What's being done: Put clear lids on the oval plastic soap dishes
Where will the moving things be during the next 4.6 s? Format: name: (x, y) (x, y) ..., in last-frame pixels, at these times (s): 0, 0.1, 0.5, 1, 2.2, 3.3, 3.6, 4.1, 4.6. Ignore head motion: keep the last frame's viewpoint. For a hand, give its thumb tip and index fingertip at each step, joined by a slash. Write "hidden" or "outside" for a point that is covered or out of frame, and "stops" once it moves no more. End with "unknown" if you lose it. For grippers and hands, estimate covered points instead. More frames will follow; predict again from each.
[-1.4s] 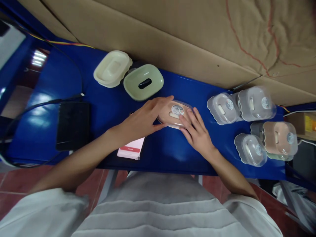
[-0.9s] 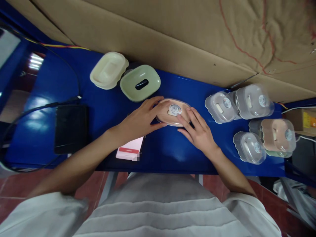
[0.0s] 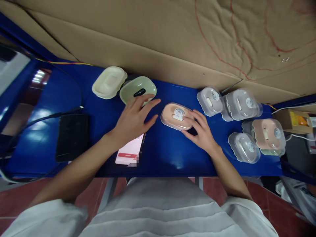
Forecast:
pink soap dish with clear lid: (177, 117) (176, 115) (211, 98) (220, 99) stops
green slotted soap dish tray: (138, 92) (138, 92) (147, 95) (162, 108) (182, 116) (170, 120) (166, 123) (168, 122) (168, 120)
cream soap dish base: (110, 82) (110, 82) (110, 82) (110, 82) (171, 123) hidden hidden hidden hidden
clear oval lid with sticker: hidden hidden (132, 86) (136, 86) (150, 97) (150, 97) (153, 96) (168, 120) (168, 119)
left hand: (156, 115)/(160, 100) (148, 110)/(151, 94) (148, 109)/(155, 108) (135, 103)/(146, 89) (159, 129)/(167, 130) (162, 129)/(164, 127) (150, 108)/(152, 90) (167, 133)/(168, 117) (166, 131)/(170, 113)
right hand: (183, 131)/(182, 118) (181, 130)/(181, 116) (207, 116)/(218, 103) (185, 126)/(185, 111) (189, 125)/(188, 119) (176, 134)/(170, 127) (176, 135)/(168, 128) (177, 133)/(175, 121) (177, 133)/(172, 121)

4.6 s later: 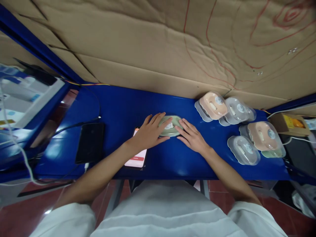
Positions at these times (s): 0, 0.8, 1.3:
pink soap dish with clear lid: (213, 106) (197, 103) (177, 109)
green slotted soap dish tray: (170, 126) (152, 105) (150, 104)
clear oval lid with sticker: (170, 125) (152, 104) (150, 104)
left hand: (169, 136)/(172, 120) (150, 115)/(149, 100) (151, 111)/(147, 98)
right hand: (179, 137)/(173, 127) (198, 113)/(209, 100) (185, 118)/(190, 106)

